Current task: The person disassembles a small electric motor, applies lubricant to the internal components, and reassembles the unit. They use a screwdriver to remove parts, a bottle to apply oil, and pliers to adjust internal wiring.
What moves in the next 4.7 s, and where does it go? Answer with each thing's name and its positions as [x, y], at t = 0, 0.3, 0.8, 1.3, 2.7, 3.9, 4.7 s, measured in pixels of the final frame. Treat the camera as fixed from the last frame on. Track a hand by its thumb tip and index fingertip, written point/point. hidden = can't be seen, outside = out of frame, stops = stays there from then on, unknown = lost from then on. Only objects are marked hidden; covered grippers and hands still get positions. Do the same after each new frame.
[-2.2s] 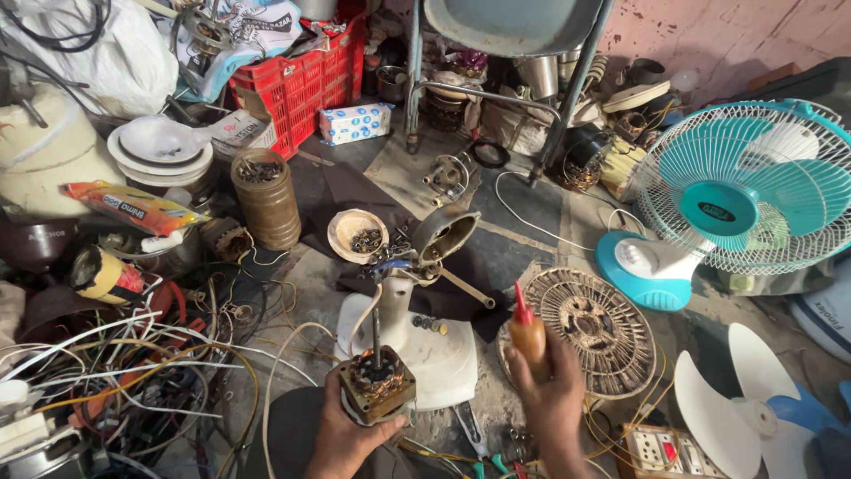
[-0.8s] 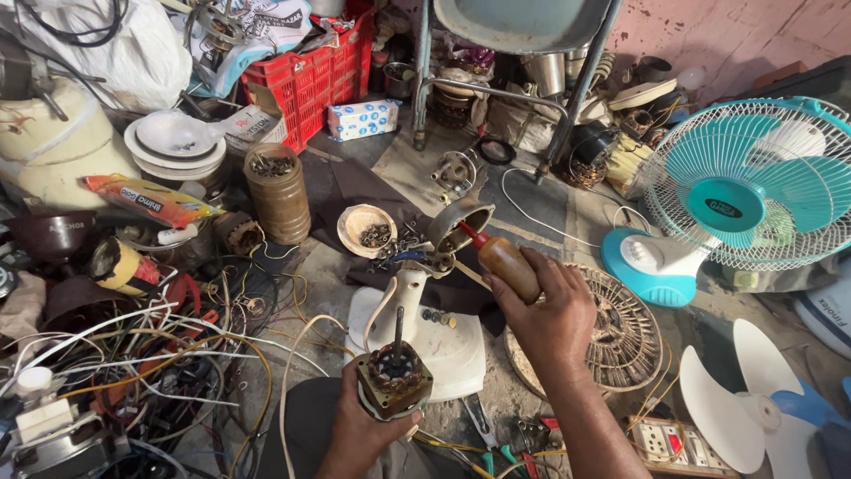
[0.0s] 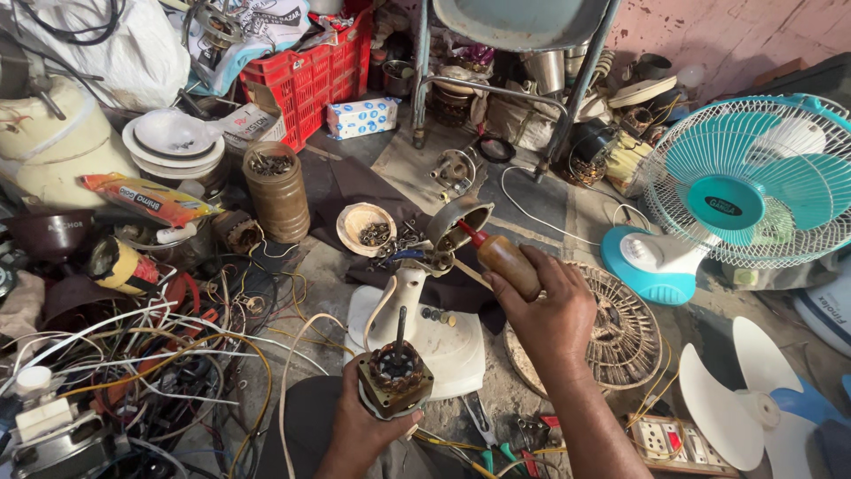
oil bottle with red nozzle: [507, 265] [521, 276] [477, 366] [479, 369] [535, 392] stops
fan motor stator with rear housing: [395, 379] [398, 377] [402, 377] [402, 375] [438, 370] [490, 369] [494, 352]
motor rotor with steel shaft: [398, 359] [401, 360] [404, 356] [403, 356] [436, 339] [473, 297] [477, 280]
left hand: [418, 414]/[378, 357] [421, 414]/[380, 355] [427, 414]/[386, 356] [426, 414]/[383, 355] [472, 408]/[421, 352] [465, 212]/[460, 219] [459, 204]/[468, 225]
right hand: [491, 277]/[523, 247] [502, 291]/[535, 266] [462, 392]/[485, 346] [467, 391]/[486, 345] [478, 449]/[504, 368] [548, 361]/[476, 349] [547, 345]/[472, 328]

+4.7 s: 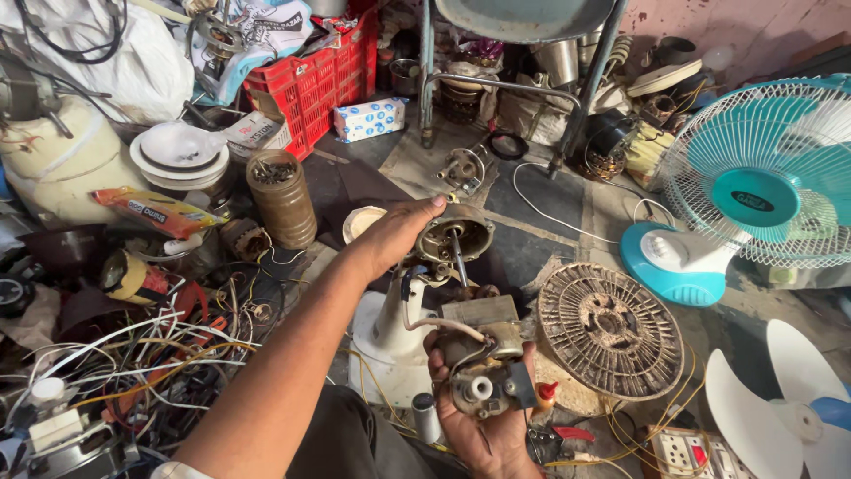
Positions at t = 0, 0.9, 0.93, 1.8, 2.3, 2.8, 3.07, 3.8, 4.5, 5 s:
fan motor stator with rear housing: [481, 353] [470, 279] [471, 279] [475, 269] [471, 264] [475, 265] [477, 264] [453, 267] [424, 249] [453, 253]
white fan stand with metal motor cover: [399, 333] [395, 330] [395, 330] [405, 335] [407, 342] [417, 351] [411, 352] [414, 348] [398, 334] [413, 349]
left hand: [440, 199]/[456, 220] [437, 256]/[456, 213] [435, 266]/[458, 213] [456, 272]/[453, 214] [456, 256]/[455, 216] [457, 253]/[450, 216] [458, 258]/[454, 218] [433, 223]/[444, 209] [413, 217]/[445, 205] [405, 327]/[491, 209]
right hand: [538, 344]/[459, 328] [519, 273]/[471, 269] [517, 273]/[473, 269] [518, 282]/[485, 278] [518, 275]/[484, 277] [521, 267]/[488, 268] [548, 289]/[504, 278] [636, 431]/[626, 400] [430, 260]/[475, 215] [430, 267]/[483, 233]

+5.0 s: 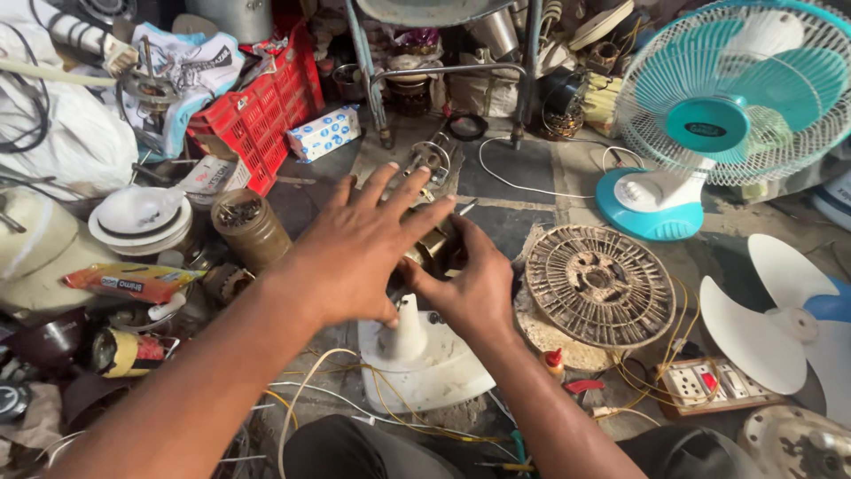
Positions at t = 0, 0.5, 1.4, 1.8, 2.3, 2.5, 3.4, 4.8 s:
fan motor stator with rear housing: [425, 246] [406, 259] [385, 242] [387, 245] [373, 232] [377, 228] [389, 220] [384, 220]
white fan stand with metal motor cover: [412, 349] [436, 350] [424, 316] [414, 331] [421, 349] [420, 350] [414, 352] [416, 357]
left hand: [392, 330]/[451, 195] [392, 284]/[442, 212] [366, 259]/[429, 223] [369, 250]/[427, 187] [407, 266]/[349, 232] [425, 246]/[345, 212] [431, 238]/[371, 200] [436, 240]/[359, 203]
right hand: [405, 266]/[452, 220] [424, 269]/[458, 223] [463, 231]/[466, 231] [426, 286]/[386, 199] [414, 282]/[397, 190] [420, 270]/[402, 187] [477, 273]/[483, 265] [493, 245]/[486, 281]

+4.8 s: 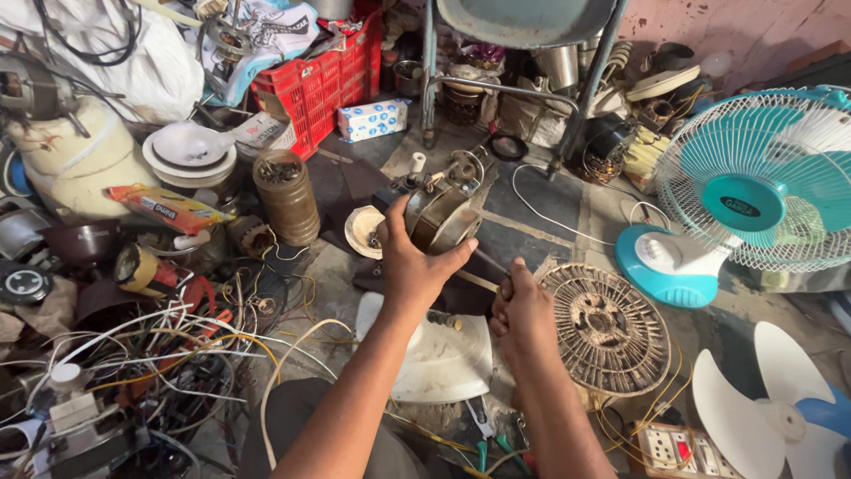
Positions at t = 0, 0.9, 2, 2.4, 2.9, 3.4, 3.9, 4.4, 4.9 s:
fan motor stator with rear housing: [428, 216] [443, 216] [444, 214] [435, 215] [440, 212] [436, 218] [453, 251] [471, 256] [466, 259]
white fan stand with metal motor cover: [428, 349] [430, 347] [446, 350] [440, 348] [440, 349] [440, 354] [412, 335] [418, 338] [423, 341]
left hand: [471, 245]/[409, 195] [487, 247]/[417, 191] [488, 243]/[421, 192] [479, 244]/[413, 194] [482, 243]/[416, 195] [481, 252]/[410, 200] [500, 343]/[487, 289] [516, 391]/[512, 351] [413, 237]/[421, 220]
right hand: [520, 263]/[506, 295] [541, 266]/[532, 280] [559, 409]/[566, 405] [552, 410]/[556, 404] [548, 418]/[551, 409] [528, 368]/[542, 348] [479, 251]/[508, 227] [441, 281]/[520, 232] [444, 281]/[511, 233]

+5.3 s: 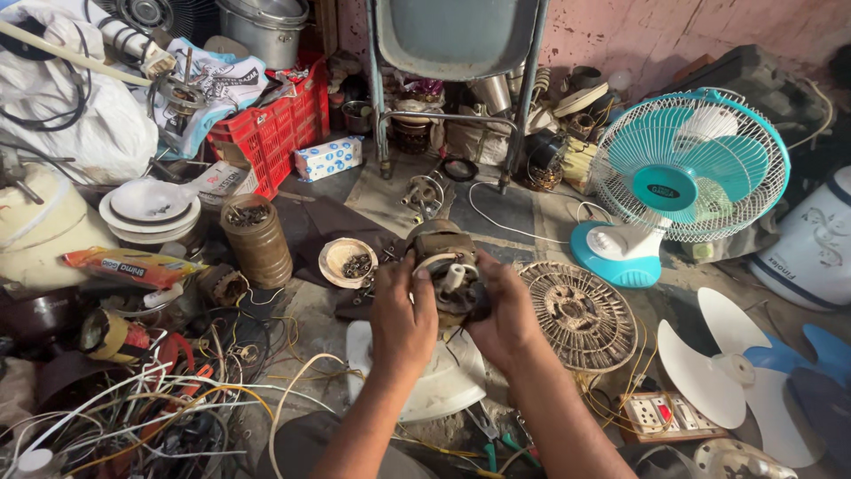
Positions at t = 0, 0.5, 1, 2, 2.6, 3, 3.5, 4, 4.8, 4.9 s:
fan motor stator with rear housing: [448, 279] [465, 311] [450, 378] [434, 389] [419, 378] [417, 375] [437, 389] [425, 381] stops
white fan stand with metal motor cover: [432, 366] [395, 334] stops
green-handled long-nose pliers: [492, 435] [492, 435] [492, 435] [492, 435] [492, 435] [492, 435] [487, 424] [482, 415] [503, 410] [497, 408]
left hand: [423, 272]/[414, 256] [427, 303]/[430, 290] [393, 387]/[427, 372] [406, 411]/[426, 362] [384, 389]/[403, 355] [383, 386]/[404, 352] [416, 400]/[421, 365] [400, 390]/[413, 361] stops
right hand: [484, 260]/[461, 244] [485, 267]/[466, 278] [456, 390]/[478, 341] [464, 440]/[471, 381] [558, 394]/[563, 374] [482, 432]/[502, 412] [489, 428]/[505, 415] [492, 440]/[507, 430] [506, 433]/[522, 426] [505, 417]/[521, 409]

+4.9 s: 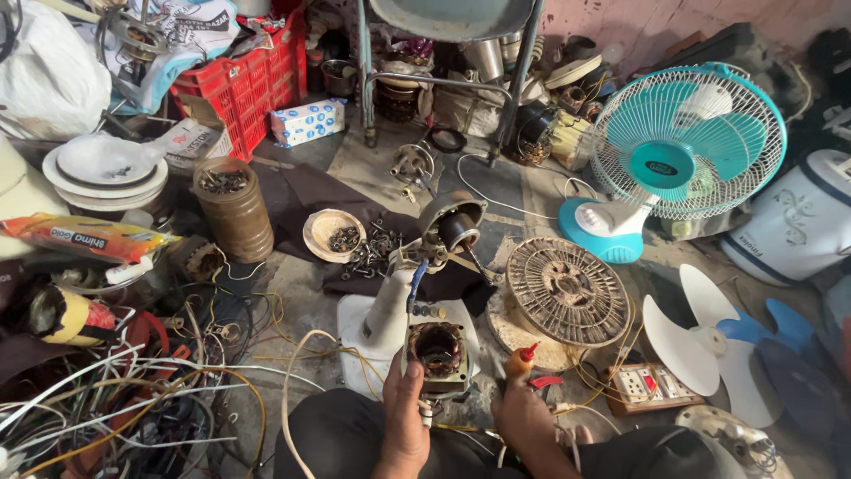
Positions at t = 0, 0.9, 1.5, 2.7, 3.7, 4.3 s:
fan motor stator with rear housing: [437, 355] [456, 361] [455, 357] [456, 356] [452, 362] [446, 344]
green-handled long-nose pliers: [503, 386] [645, 382] [482, 306] [476, 323] [676, 365] [573, 391]
left hand: [414, 364]/[423, 335] [442, 385]/[435, 333] [443, 381]/[431, 332] [450, 381]/[426, 327] [441, 381]/[427, 337] [429, 363]/[426, 324]
right hand: [503, 394]/[516, 386] [672, 459]/[673, 433] [582, 353]/[556, 327] [564, 384]/[561, 362] [786, 417]/[724, 378] [619, 418]/[603, 404]

